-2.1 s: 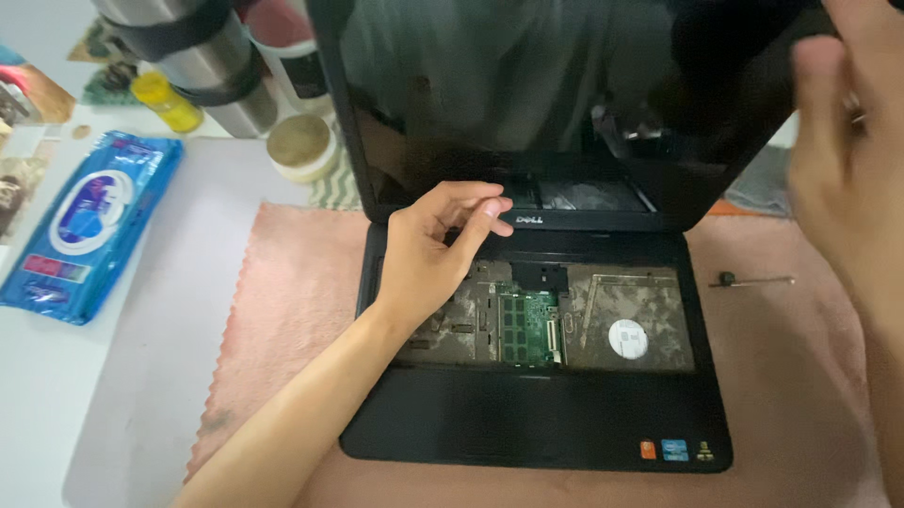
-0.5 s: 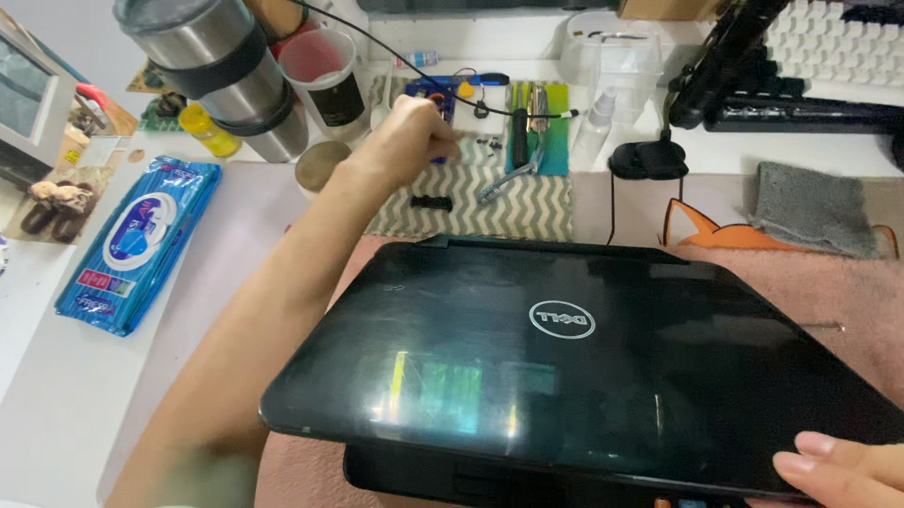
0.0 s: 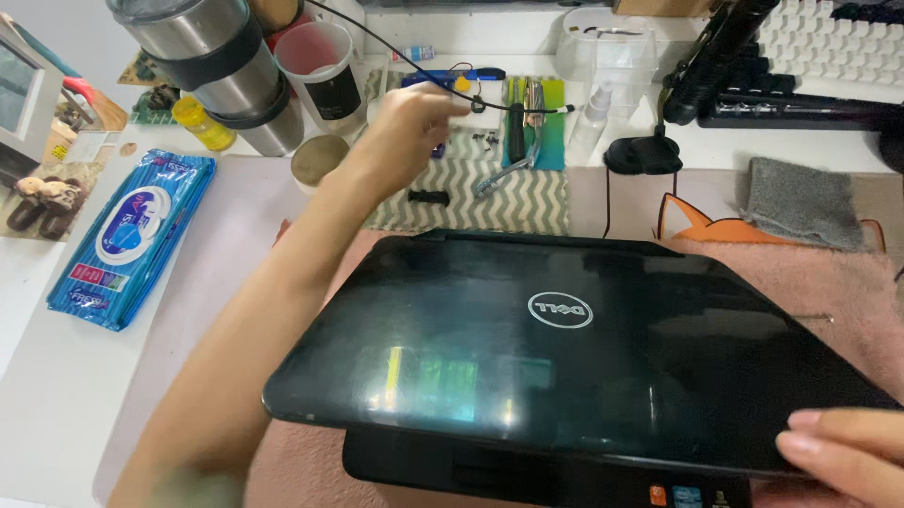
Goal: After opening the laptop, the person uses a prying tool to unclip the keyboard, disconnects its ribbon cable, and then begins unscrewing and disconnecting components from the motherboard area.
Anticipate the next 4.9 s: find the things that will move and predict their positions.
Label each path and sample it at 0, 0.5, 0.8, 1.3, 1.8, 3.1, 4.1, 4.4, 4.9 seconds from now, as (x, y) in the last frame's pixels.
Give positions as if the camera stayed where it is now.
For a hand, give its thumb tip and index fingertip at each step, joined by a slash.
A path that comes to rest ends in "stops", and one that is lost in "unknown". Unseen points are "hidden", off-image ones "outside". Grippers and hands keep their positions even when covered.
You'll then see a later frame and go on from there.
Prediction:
black Dell laptop: hidden (560, 345) (547, 317) (551, 266) (543, 291) stops
black laptop palm rest cover with touchpad: (544, 468) (544, 468) (542, 402) (549, 397) (541, 374) stops
thin metal flat-tip prying screwdriver: hidden outside outside outside outside (764, 506) outside outside outside
left hand: (443, 129)/(468, 114) (363, 340)/(389, 255) (356, 255)/(384, 251) (380, 163)/(368, 190) (435, 384)/(444, 369) outside/(532, 395) (465, 452)/(456, 418) (416, 420)/(420, 412) (389, 405)/(397, 376)

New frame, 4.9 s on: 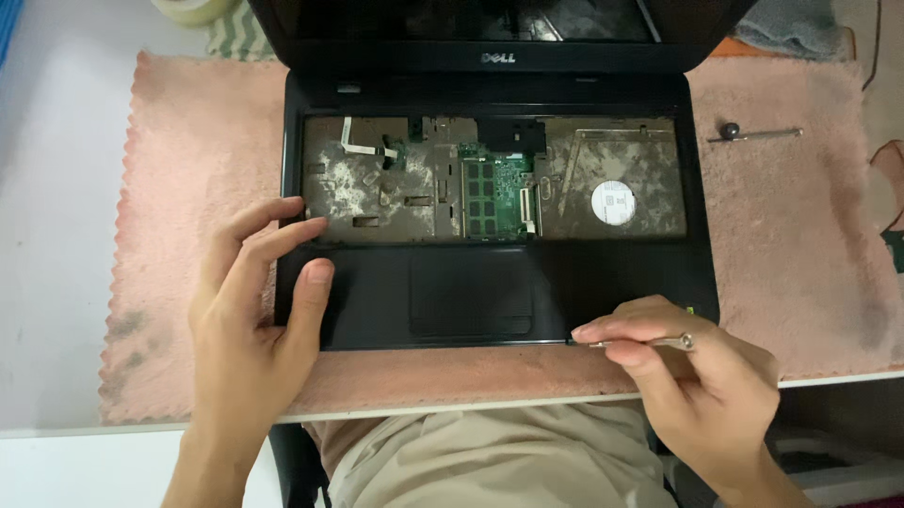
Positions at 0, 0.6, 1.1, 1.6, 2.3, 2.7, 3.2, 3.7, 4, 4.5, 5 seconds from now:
thin metal flat-tip prying screwdriver: (636, 343) (622, 354) (587, 415) (619, 354) (570, 411) (573, 413) (498, 330) (409, 323) (402, 333) (415, 409) (645, 355)
left hand: (314, 261)/(320, 228) (314, 261)/(324, 234) (265, 266)/(319, 230) (271, 266)/(322, 231) (271, 288)/(326, 235) (296, 302)/(326, 234) (212, 325)/(305, 227) (151, 333)/(279, 219) (149, 335)/(277, 219) (132, 342)/(268, 218) (169, 329)/(277, 211)
right hand: (614, 340)/(616, 331) (596, 344)/(588, 337) (573, 409)/(565, 396) (605, 353)/(584, 352) (556, 408)/(543, 384) (560, 411)/(553, 387) (471, 339)/(459, 343) (382, 341)/(385, 347) (378, 353)/(377, 353) (438, 396)/(392, 380) (612, 362)/(584, 359)

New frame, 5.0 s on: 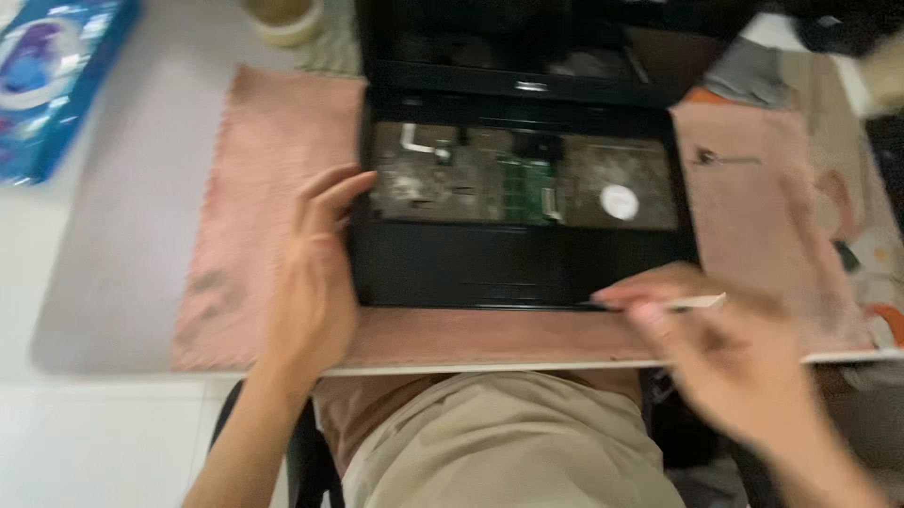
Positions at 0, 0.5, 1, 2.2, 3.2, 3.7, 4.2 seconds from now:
thin metal flat-tip prying screwdriver: (661, 303) (727, 290) (728, 322) (709, 359) (744, 264) (750, 254) (725, 257)
left hand: (316, 238)/(371, 179) (365, 230)/(379, 181) (368, 227)/(381, 183) (612, 311)/(598, 216) (595, 319)/(580, 214) (592, 318)/(577, 219) (590, 321)/(576, 234)
right hand: (636, 308)/(610, 314) (703, 295)/(706, 295) (689, 325)/(697, 321) (683, 343)/(685, 340) (732, 276)/(715, 279) (735, 264)/(725, 271) (743, 258)/(788, 282)

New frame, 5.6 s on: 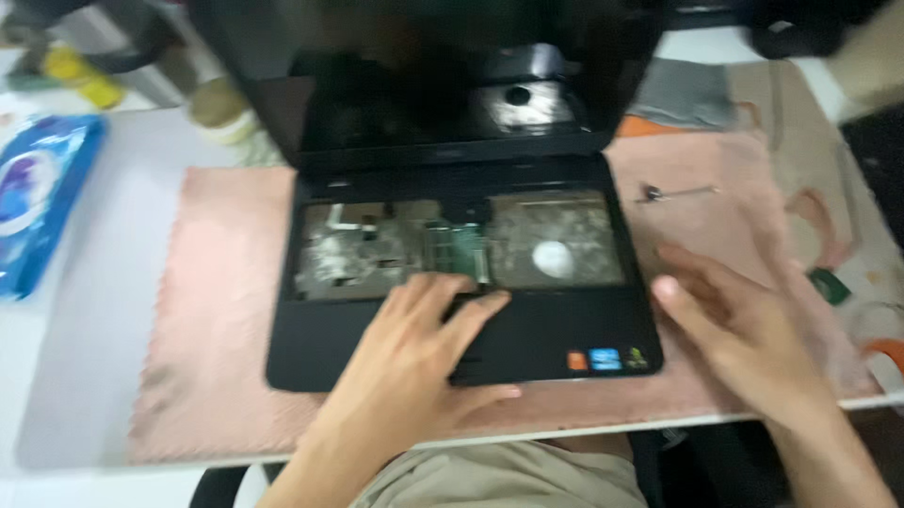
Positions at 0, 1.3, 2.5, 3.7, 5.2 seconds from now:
black laptop palm rest cover with touchpad: (459, 275) (467, 277) (472, 297) (463, 316) (443, 329)
thin metal flat-tip prying screwdriver: hidden (655, 270) (774, 316) (656, 287) (674, 234)
left hand: (517, 391)/(502, 295) (308, 362)/(290, 308) (195, 359)/(215, 331) (258, 287)/(260, 283) (265, 318)/(266, 285)
right hand: (666, 287)/(653, 263) (659, 282)/(655, 276) (720, 330)/(724, 279) (664, 270)/(633, 252) (700, 191)/(714, 191)

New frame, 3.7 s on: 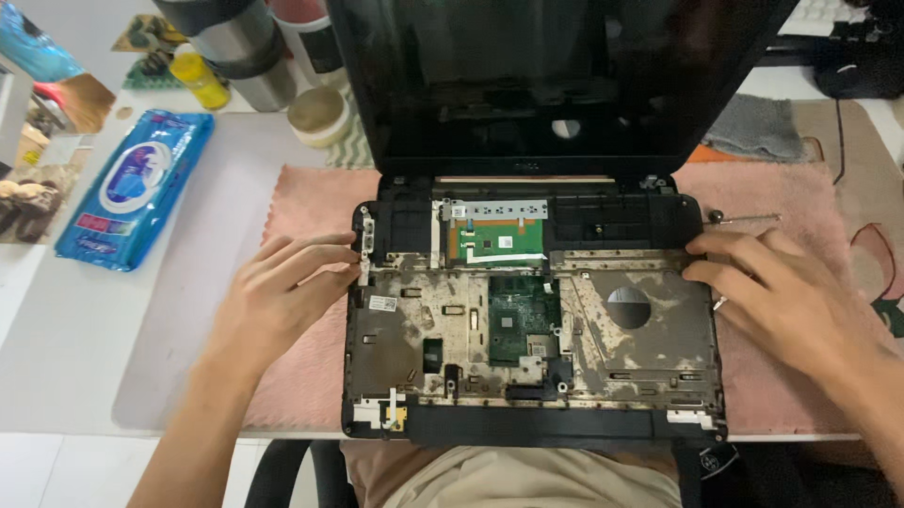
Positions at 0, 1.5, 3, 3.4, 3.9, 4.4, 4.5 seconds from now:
thin metal flat-tip prying screwdriver: (718, 303) (738, 251) stops
small silver precision screwdriver: (746, 217) (747, 214) (719, 256) (602, 289) (634, 241) (440, 422) (421, 434)
left hand: (350, 275)/(353, 272) (349, 306)/(346, 276) (342, 296)/(347, 345) (457, 319)/(464, 273) (403, 298)/(422, 286) (294, 373)/(320, 393) (293, 392)/(300, 429)
right hand: (722, 288)/(693, 269) (758, 215)/(771, 217) (722, 248)/(736, 243) (601, 288)/(603, 271) (649, 231)/(648, 229) (449, 418)/(446, 407) (428, 430)/(427, 418)

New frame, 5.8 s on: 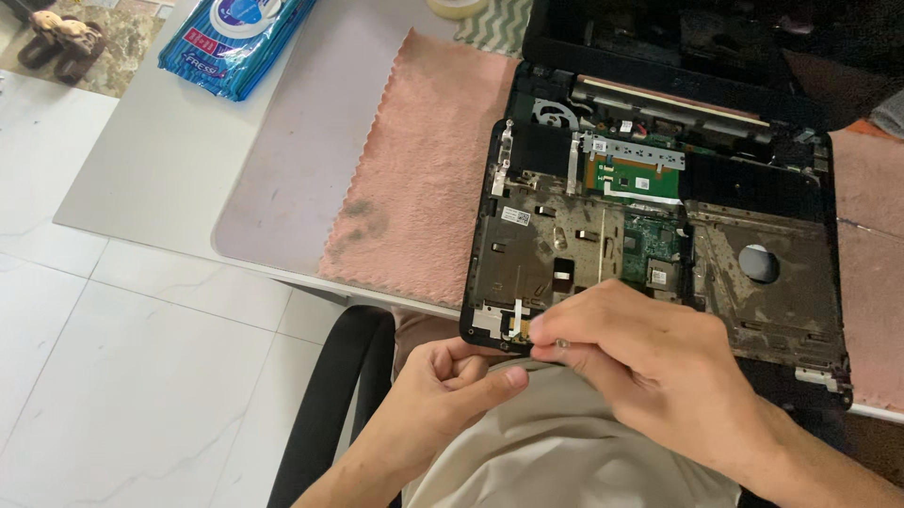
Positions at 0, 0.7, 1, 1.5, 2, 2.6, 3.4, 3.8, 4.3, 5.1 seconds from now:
black laptop palm rest cover with touchpad: (657, 261) (659, 249) (657, 233) (660, 231) (664, 233) (664, 218) (656, 185) (657, 216) (652, 213) (666, 184)
small silver precision screwdriver: (548, 340) (544, 303) (544, 288) hidden hidden hidden hidden hidden hidden hidden
left hand: (524, 373)/(524, 362) (510, 331)/(506, 365) (507, 313)/(503, 344) (524, 329)/(483, 348) (525, 336)/(479, 351) (525, 315)/(491, 359) (522, 310)/(491, 355) (523, 310)/(488, 353) (519, 312)/(490, 358) (519, 304)/(486, 351)
right hand: (558, 344)/(540, 343) (562, 316)/(535, 270) (543, 302)/(531, 261) (564, 323)/(536, 295) (560, 301)/(535, 295) (537, 302)/(595, 312) (542, 276)/(592, 295) (565, 290)/(577, 318) (550, 287)/(603, 311) (535, 281)/(574, 290)

